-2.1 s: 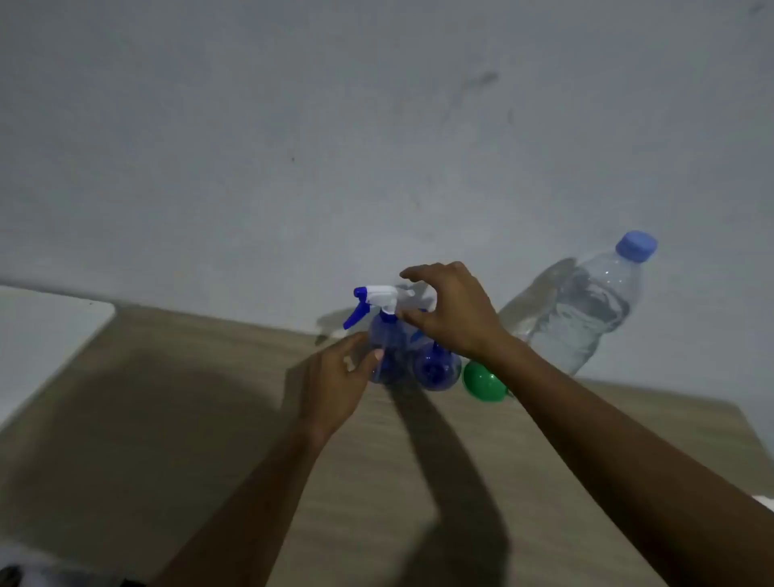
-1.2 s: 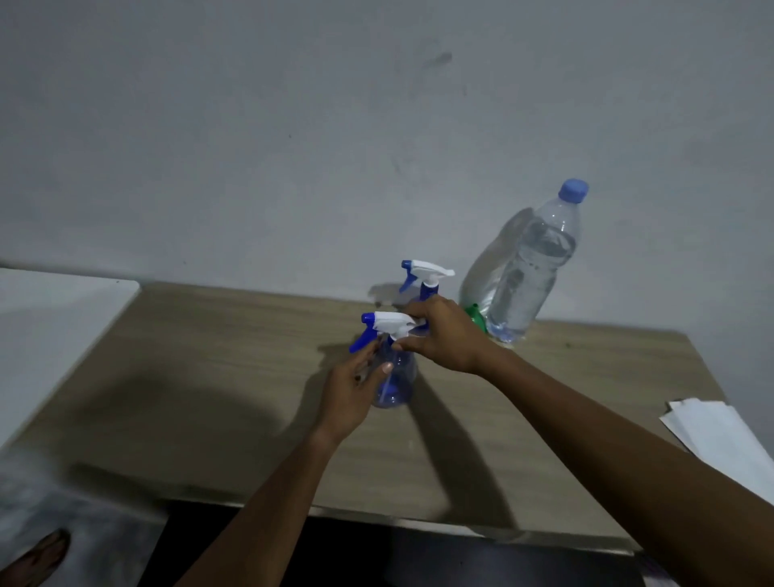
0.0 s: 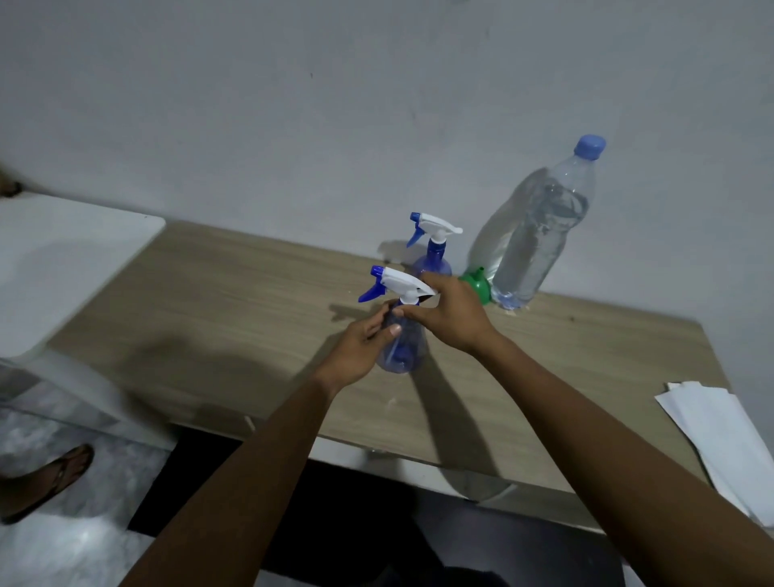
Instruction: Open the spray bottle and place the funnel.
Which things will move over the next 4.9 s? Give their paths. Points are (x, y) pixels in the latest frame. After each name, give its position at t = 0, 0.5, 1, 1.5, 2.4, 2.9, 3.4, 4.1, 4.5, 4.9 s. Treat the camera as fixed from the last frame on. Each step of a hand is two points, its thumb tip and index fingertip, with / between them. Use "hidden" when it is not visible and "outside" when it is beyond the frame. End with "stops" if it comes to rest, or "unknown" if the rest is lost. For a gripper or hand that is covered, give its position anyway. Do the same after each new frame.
translucent blue spray bottle body: (402, 345) (398, 346) (400, 348) (401, 346) (401, 346) (400, 346) (399, 347) (397, 343) (401, 342) (384, 343)
white and blue spray nozzle with tube: (402, 284) (398, 285) (399, 284) (401, 282) (399, 283) (400, 281) (400, 283) (450, 172) (447, 272) (402, 311)
right hand: (396, 310)/(410, 298) (397, 306)/(407, 295) (389, 310)/(411, 299) (406, 310)/(403, 297) (394, 308)/(410, 298) (394, 310)/(409, 305) (405, 316)/(402, 295) (441, 223)/(447, 210) (444, 295)/(452, 280) (407, 329)/(410, 318)

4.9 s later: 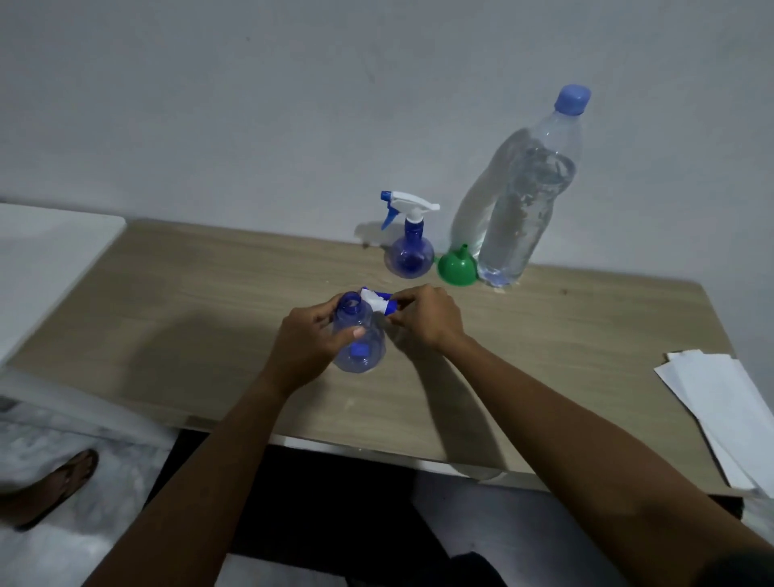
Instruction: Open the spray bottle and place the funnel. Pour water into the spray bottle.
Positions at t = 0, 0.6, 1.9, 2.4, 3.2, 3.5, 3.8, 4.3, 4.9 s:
translucent blue spray bottle body: (358, 339) (349, 340) (351, 340) (349, 340) (349, 343) (348, 343) (351, 342) (372, 346) (372, 346)
white and blue spray nozzle with tube: (377, 301) (360, 294) (369, 295) stops
green plastic funnel: (458, 266) (458, 266) (401, 273) (373, 278) (332, 273) (339, 281) (341, 278) stops
left hand: (364, 333)/(363, 298) (355, 335)/(346, 300) (359, 332)/(349, 297) (358, 332)/(349, 300) (355, 333)/(352, 301) (355, 331)/(351, 304) (356, 332)/(354, 304) (398, 360)/(363, 367) (561, 181)/(531, 158)
right hand: (385, 318)/(389, 305) (381, 310)/(383, 298) (422, 286)/(434, 288) (383, 311)/(382, 301) (350, 307)/(348, 287) (356, 311)/(353, 293) (362, 314)/(359, 292) (441, 283)/(447, 265) (556, 101)/(566, 90)

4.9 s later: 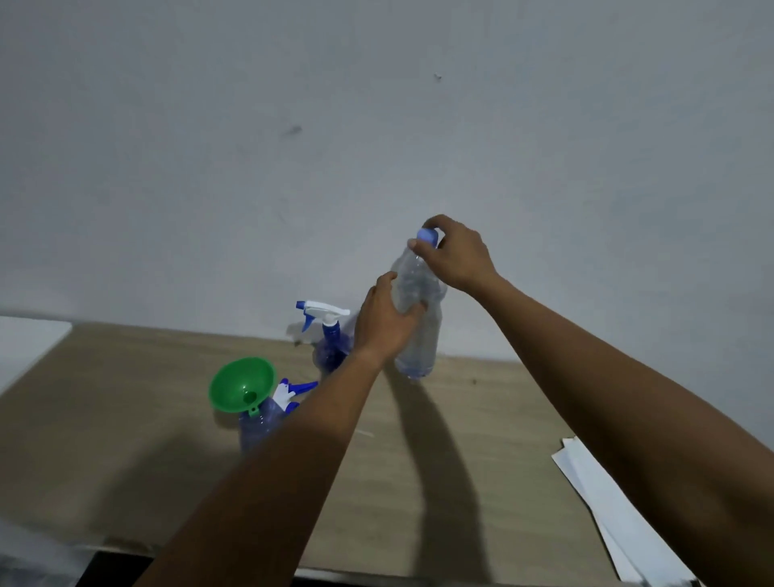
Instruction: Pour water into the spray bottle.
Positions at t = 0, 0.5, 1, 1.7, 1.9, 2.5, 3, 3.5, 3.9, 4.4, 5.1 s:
large clear water bottle: (417, 309) (438, 356) (399, 402) (381, 405) (383, 405) (383, 404) (384, 405) (384, 405) (383, 405) (382, 404) (382, 393)
light blue bottle cap: (427, 237) (449, 280) (406, 321) (381, 333) (382, 334) (377, 336) (372, 341) (372, 342) (373, 342) (375, 326) (427, 483)
left hand: (424, 297)/(405, 278) (457, 342)/(434, 291) (413, 394)/(407, 332) (386, 377)/(384, 342) (392, 377)/(385, 338) (385, 377)/(385, 339) stops
right hand: (411, 239)/(425, 229) (434, 286)/(447, 285) (387, 325)/(408, 321) (359, 340)/(377, 331) (368, 336)/(372, 330) (360, 338)/(387, 330) (356, 341)/(384, 325) (362, 339)/(376, 319) (371, 336)/(363, 318) (382, 310)/(377, 311) (419, 488)/(428, 469)

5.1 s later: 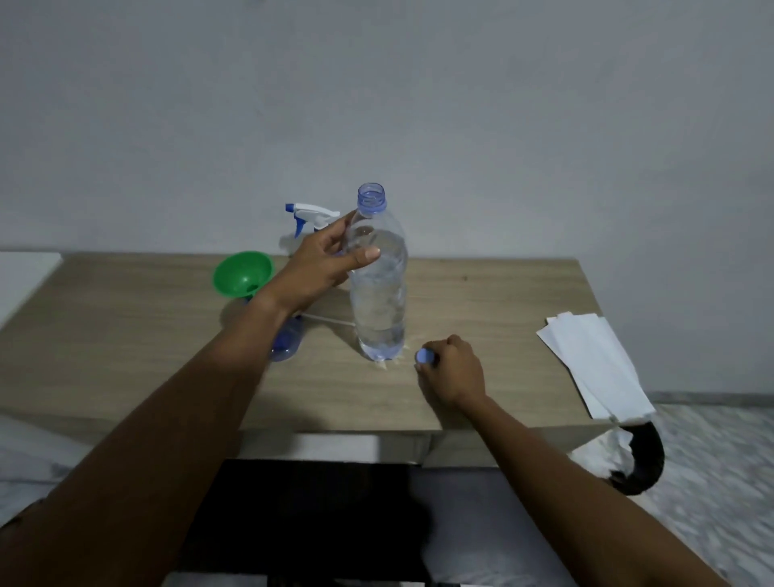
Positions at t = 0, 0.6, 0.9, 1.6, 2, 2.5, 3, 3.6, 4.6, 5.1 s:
translucent blue spray bottle body: (284, 339) (284, 339) (284, 339) (245, 336) (239, 340) (250, 346) stops
large clear water bottle: (377, 281) (378, 281) (364, 303) (339, 311) (325, 315) (353, 337) (368, 339) (373, 338) stops
light blue bottle cap: (424, 357) (380, 348) stops
left hand: (378, 250)/(373, 219) (331, 310)/(325, 290) (273, 354)/(258, 360) (274, 325)/(266, 307) (270, 325)/(268, 309) (274, 331)/(271, 314) (270, 329)/(272, 313) (273, 330)/(274, 313) stops
right hand: (417, 366)/(425, 352) (345, 292)/(392, 232) (342, 311)/(381, 250) (313, 310)/(359, 258) (296, 312)/(317, 247) (313, 337)/(309, 277) (319, 335)/(317, 284) (320, 336)/(316, 286) stops

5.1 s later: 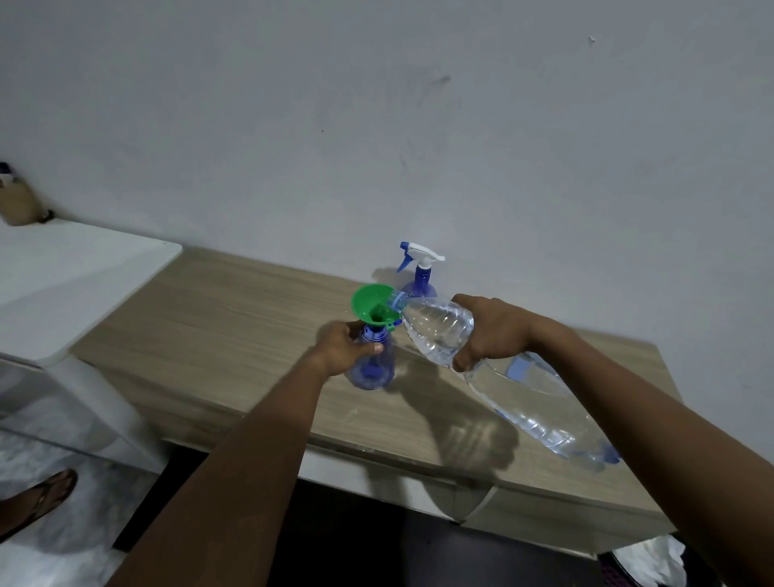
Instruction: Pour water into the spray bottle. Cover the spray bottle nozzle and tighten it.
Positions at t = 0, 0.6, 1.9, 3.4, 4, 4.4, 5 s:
translucent blue spray bottle body: (371, 361) (371, 360) (374, 359) (360, 362) (351, 363) stops
green plastic funnel: (376, 305) (376, 305) (376, 305) (376, 305) (354, 309) (356, 302) (413, 353)
large clear water bottle: (502, 375) (502, 375) (483, 279) (522, 298) stops
left hand: (385, 351)/(375, 336) (386, 349)/(378, 335) (379, 352)/(379, 335) (361, 357)/(364, 339) (352, 357)/(361, 336) (353, 357)/(361, 334) (352, 357)/(355, 328)
right hand: (454, 366)/(447, 322) (455, 366)/(446, 322) (463, 278)/(499, 239) (421, 333)/(425, 330) (358, 346)/(362, 301) (359, 335)/(363, 297) (406, 372)/(421, 341)

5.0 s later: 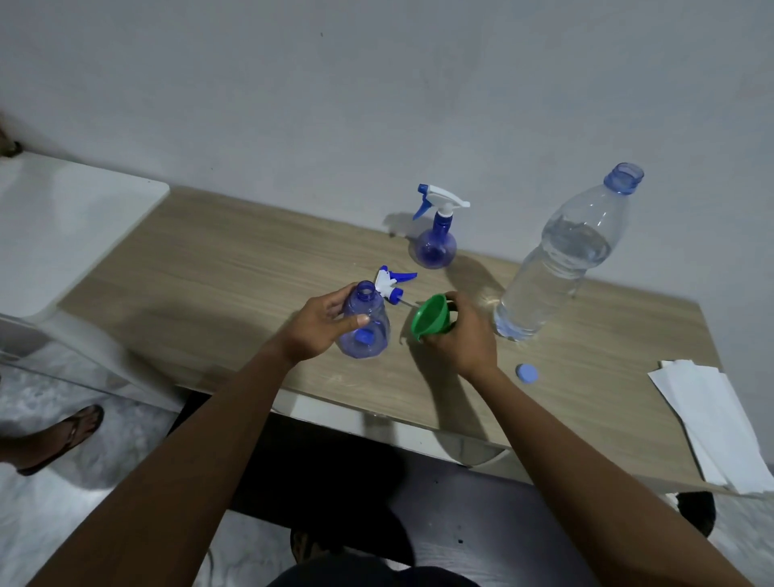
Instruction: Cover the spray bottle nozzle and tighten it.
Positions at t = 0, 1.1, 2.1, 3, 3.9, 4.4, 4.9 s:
white and blue spray nozzle with tube: (388, 283) (388, 283) (396, 209) (414, 145) (369, 260) (361, 266) (364, 265)
green plastic funnel: (432, 317) (432, 343) stops
right hand: (423, 337)/(441, 303) (412, 301)/(426, 285) (401, 237)/(405, 227) (424, 196)/(417, 171) (377, 289)/(374, 272) (366, 296)/(368, 276) (364, 296)/(363, 286)

